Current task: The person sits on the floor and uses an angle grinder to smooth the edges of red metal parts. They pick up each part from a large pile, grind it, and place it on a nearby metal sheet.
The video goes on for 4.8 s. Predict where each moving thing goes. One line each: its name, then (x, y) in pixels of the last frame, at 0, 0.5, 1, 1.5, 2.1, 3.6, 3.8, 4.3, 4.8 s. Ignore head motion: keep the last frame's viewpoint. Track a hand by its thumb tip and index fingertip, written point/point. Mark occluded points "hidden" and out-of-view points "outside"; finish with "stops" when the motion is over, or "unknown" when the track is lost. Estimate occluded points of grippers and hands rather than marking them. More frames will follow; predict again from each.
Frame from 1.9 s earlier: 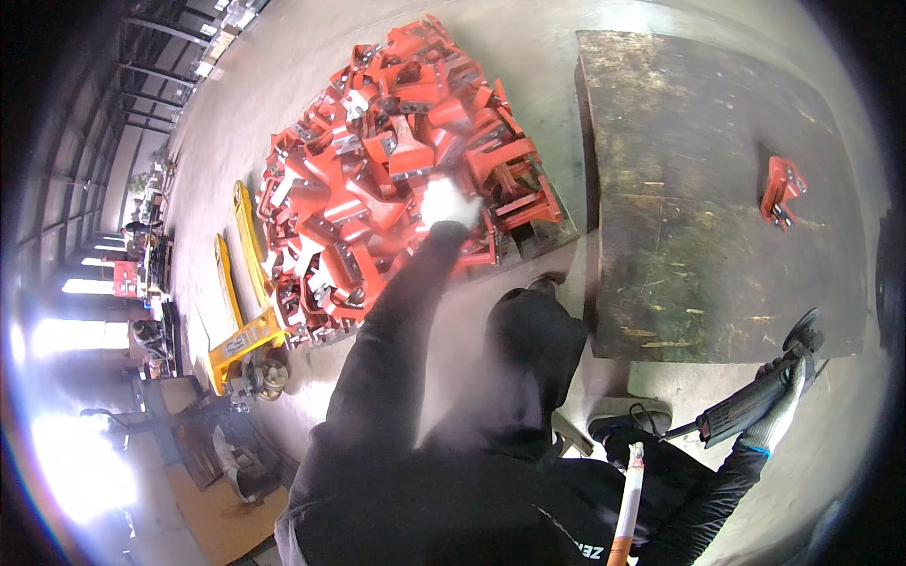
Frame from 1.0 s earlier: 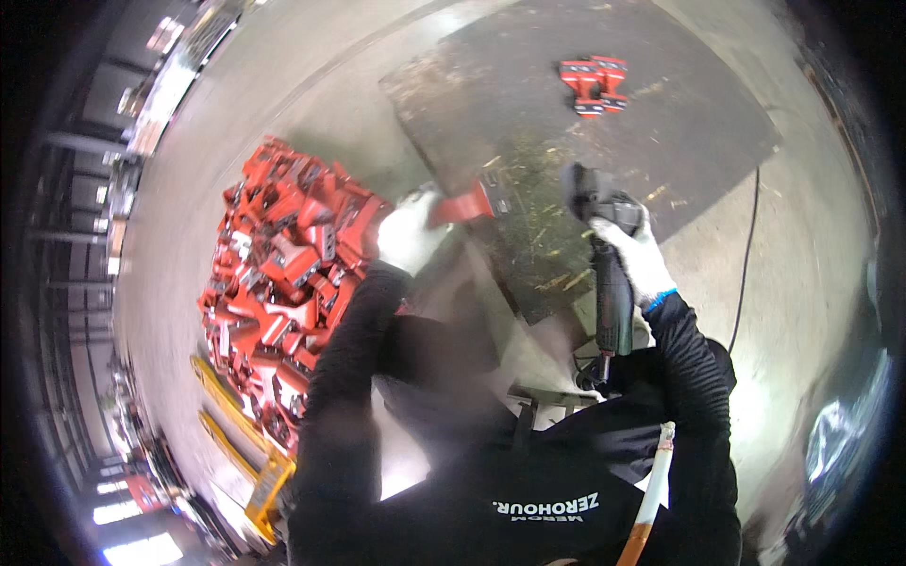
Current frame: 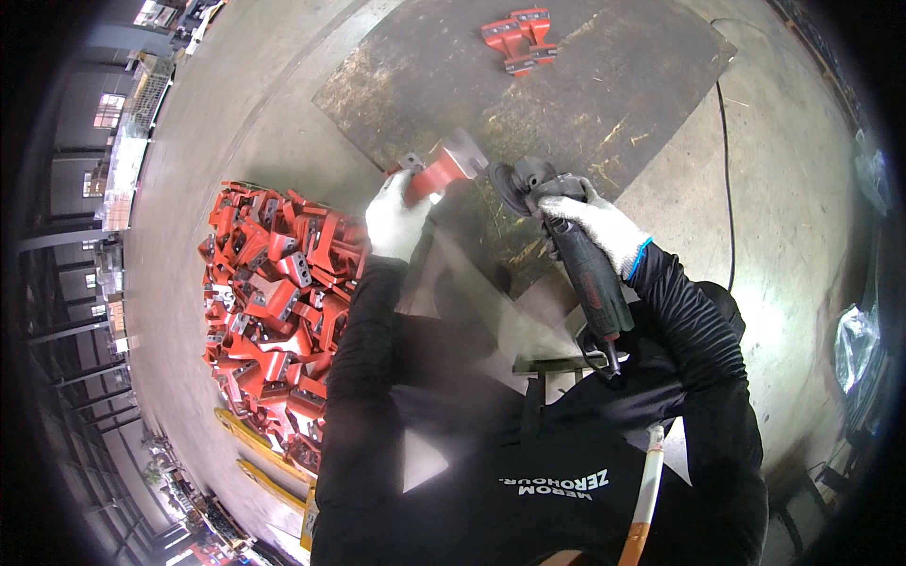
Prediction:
black angle grinder: (573, 243) (564, 241) (562, 239) (560, 240) (561, 232) (571, 225) (571, 217) (569, 211) (549, 178)
red U-shaped metal bracket: (436, 174) (440, 174) (443, 174) (435, 166) (449, 181) (425, 168) (451, 197) (481, 201) (482, 193)
left hand: (427, 195)/(408, 171) (435, 193)/(418, 167) (434, 195)/(417, 167) (435, 187)/(408, 165) (438, 197)/(425, 171) (432, 189)/(407, 168) (440, 193)/(423, 178) (458, 198)/(459, 194) (445, 190)/(464, 184)
right hand: (551, 210)/(550, 190) (531, 220)/(552, 175) (530, 217)/(549, 175) (529, 215)/(550, 174) (531, 207)/(552, 164) (543, 198)/(563, 158) (543, 183)/(567, 142) (541, 181)/(563, 140) (535, 202)/(560, 139)

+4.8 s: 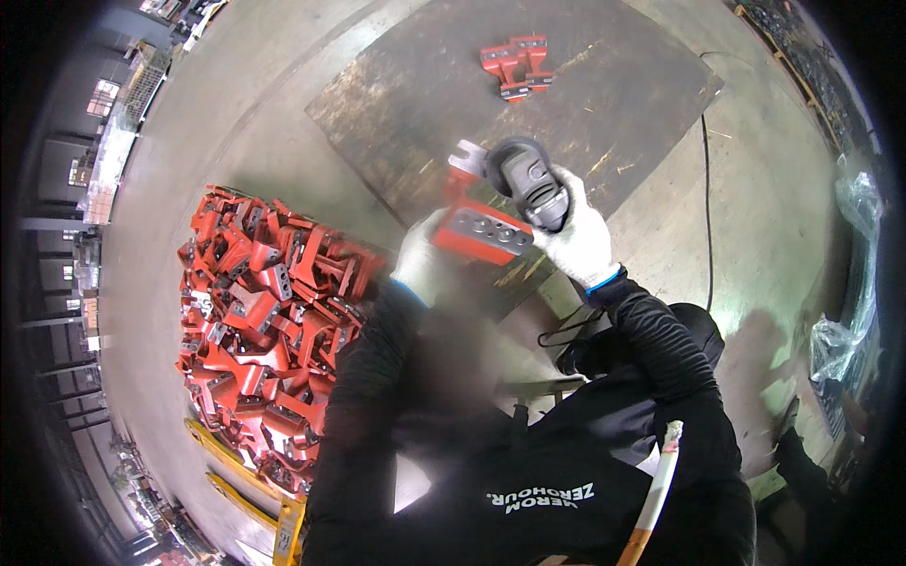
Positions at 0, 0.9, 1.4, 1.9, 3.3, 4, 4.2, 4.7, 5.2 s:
black angle grinder: (542, 204) (531, 191) (530, 187) (539, 192) (543, 248) (554, 264) (544, 245) (524, 216) (529, 223)
red U-shaped metal bracket: (474, 215) (505, 226) (483, 208) (477, 203) (435, 202) (426, 190) (431, 192) (448, 194) (439, 192)
left hand: (438, 210)/(457, 206) (471, 211)/(491, 207) (446, 206)/(471, 199) (448, 203)/(468, 198) (417, 199)/(420, 196) (394, 191)/(412, 187) (406, 194)/(421, 192) (433, 194)/(445, 192) (419, 195)/(434, 191)
right hand: (527, 226)/(555, 166) (537, 223)/(546, 174) (534, 227)/(547, 172) (537, 226)/(550, 172) (521, 234)/(536, 180) (526, 234)/(545, 197) (515, 230)/(542, 183) (493, 232)/(523, 171) (503, 240)/(533, 182)

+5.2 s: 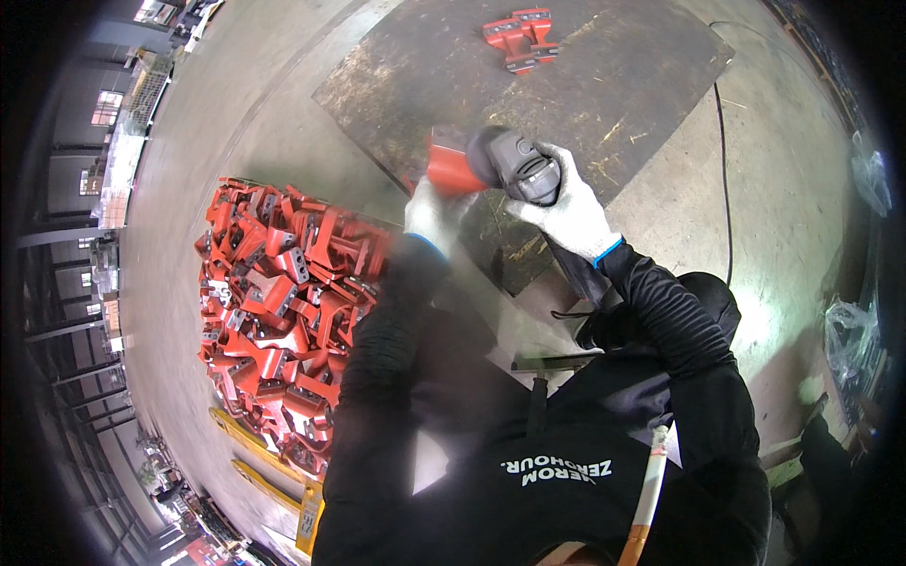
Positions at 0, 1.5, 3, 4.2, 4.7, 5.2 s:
black angle grinder: (539, 192) (590, 207) (572, 255) (557, 241) (542, 239) (541, 242)
red U-shaped metal bracket: (449, 166) (476, 180) (496, 215) (500, 203) stops
left hand: (428, 170)/(444, 166) (483, 197)/(471, 175) (486, 218)/(475, 196) (494, 211)/(483, 177) stops
right hand: (513, 210)/(541, 151) (561, 180)/(597, 148) (543, 236)/(571, 211) (508, 216)/(530, 167) (530, 259)/(546, 209) (529, 258)/(551, 217)

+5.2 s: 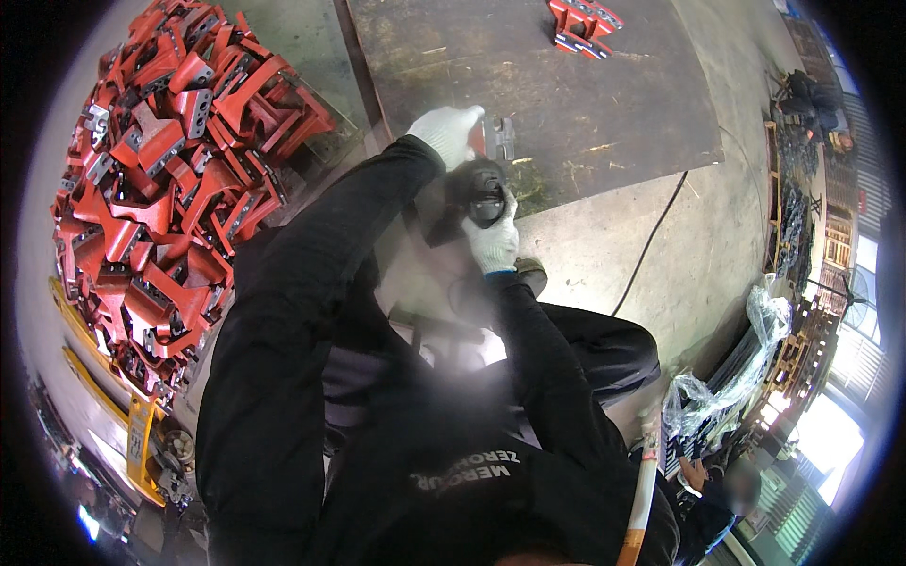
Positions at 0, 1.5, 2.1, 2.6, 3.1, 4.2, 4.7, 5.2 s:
black angle grinder: (486, 205) (507, 203) (505, 193) (502, 198) (604, 213) (655, 235) (634, 224) (619, 201)
red U-shaped metal bracket: (483, 146) (482, 150) (478, 148) (473, 148) (442, 155) (621, 43) stops
left hand: (468, 153)/(474, 111) (468, 154)/(475, 113) (468, 153)/(474, 113) (464, 152)/(461, 114) (444, 155)/(441, 121) (245, 176)/(216, 144) (260, 107)/(251, 76) (238, 110)/(228, 85)
right hand: (467, 215)/(507, 187) (486, 193)/(518, 159) (477, 158)/(511, 128) (484, 198)/(517, 162) (616, 169)/(622, 173) (700, 202)/(687, 193) (668, 182)/(654, 185) (639, 167)/(643, 170)

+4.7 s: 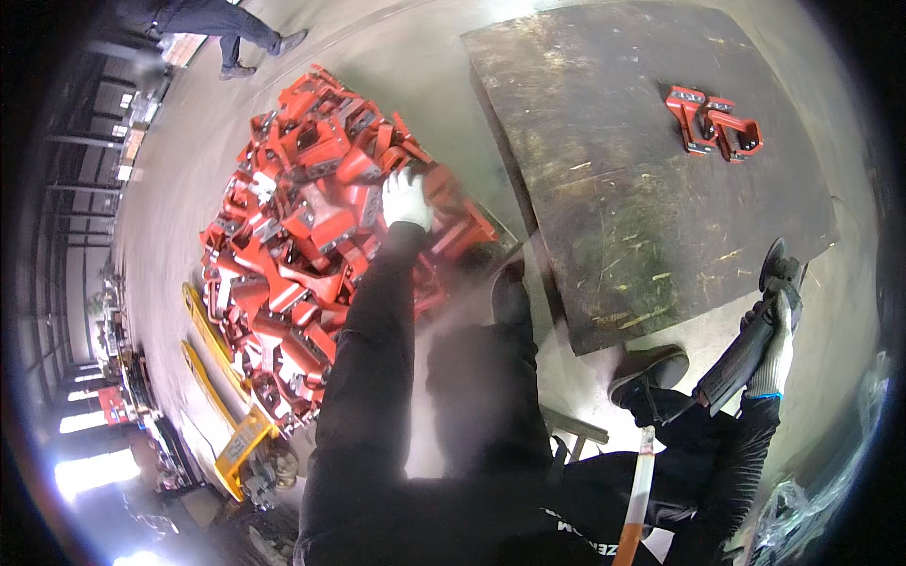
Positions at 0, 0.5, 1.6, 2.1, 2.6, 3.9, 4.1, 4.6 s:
black angle grinder: (750, 340) (736, 322) (695, 335) (682, 349) (683, 343) stops
red U-shaped metal bracket: (415, 181) (413, 195) (608, 219) (606, 181) (615, 198) (614, 200) (617, 202) (620, 217)
left hand: (427, 204)/(418, 175) (410, 209)/(399, 184) (586, 225)/(603, 195) (593, 204)/(585, 165) (600, 212)/(605, 174) (593, 213)/(604, 175) (593, 213)/(607, 175) (598, 224)/(617, 195)
right hand: (781, 296)/(770, 298) (754, 290)/(760, 287) (715, 291)/(703, 277) (694, 306)/(695, 280) (681, 310)/(705, 271) stops

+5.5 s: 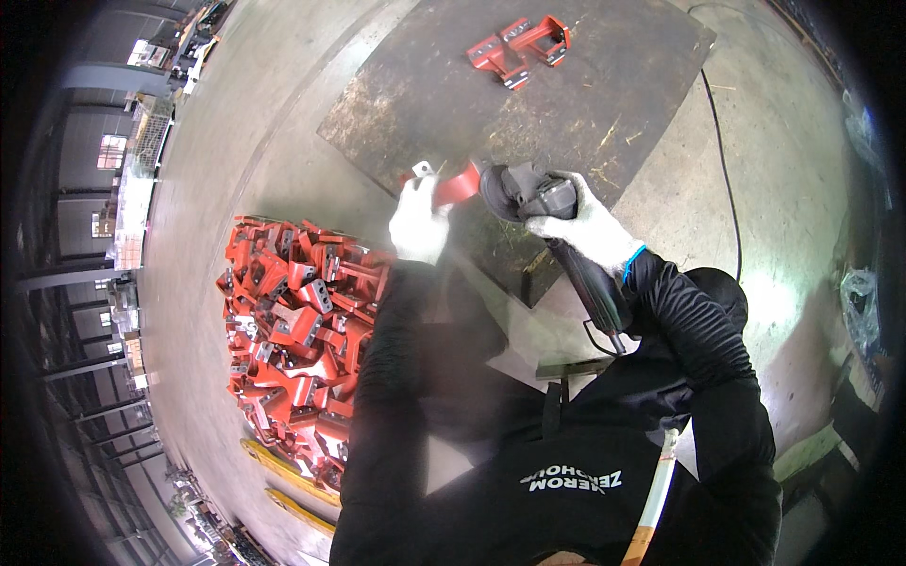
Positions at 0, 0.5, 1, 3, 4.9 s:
black angle grinder: (568, 246) (573, 227) (578, 242) (550, 191) (550, 184)
red U-shaped metal bracket: (452, 187) (456, 185) (419, 170) (481, 195) (499, 204)
left hand: (446, 203)/(432, 176) (444, 202)/(434, 173) (423, 184)/(392, 170) (483, 232)/(491, 211) (480, 215)/(492, 207)
right hand: (534, 226)/(547, 178) (542, 187)/(556, 165) (551, 206)/(561, 183) (549, 219)/(555, 161) (552, 215)/(557, 160)

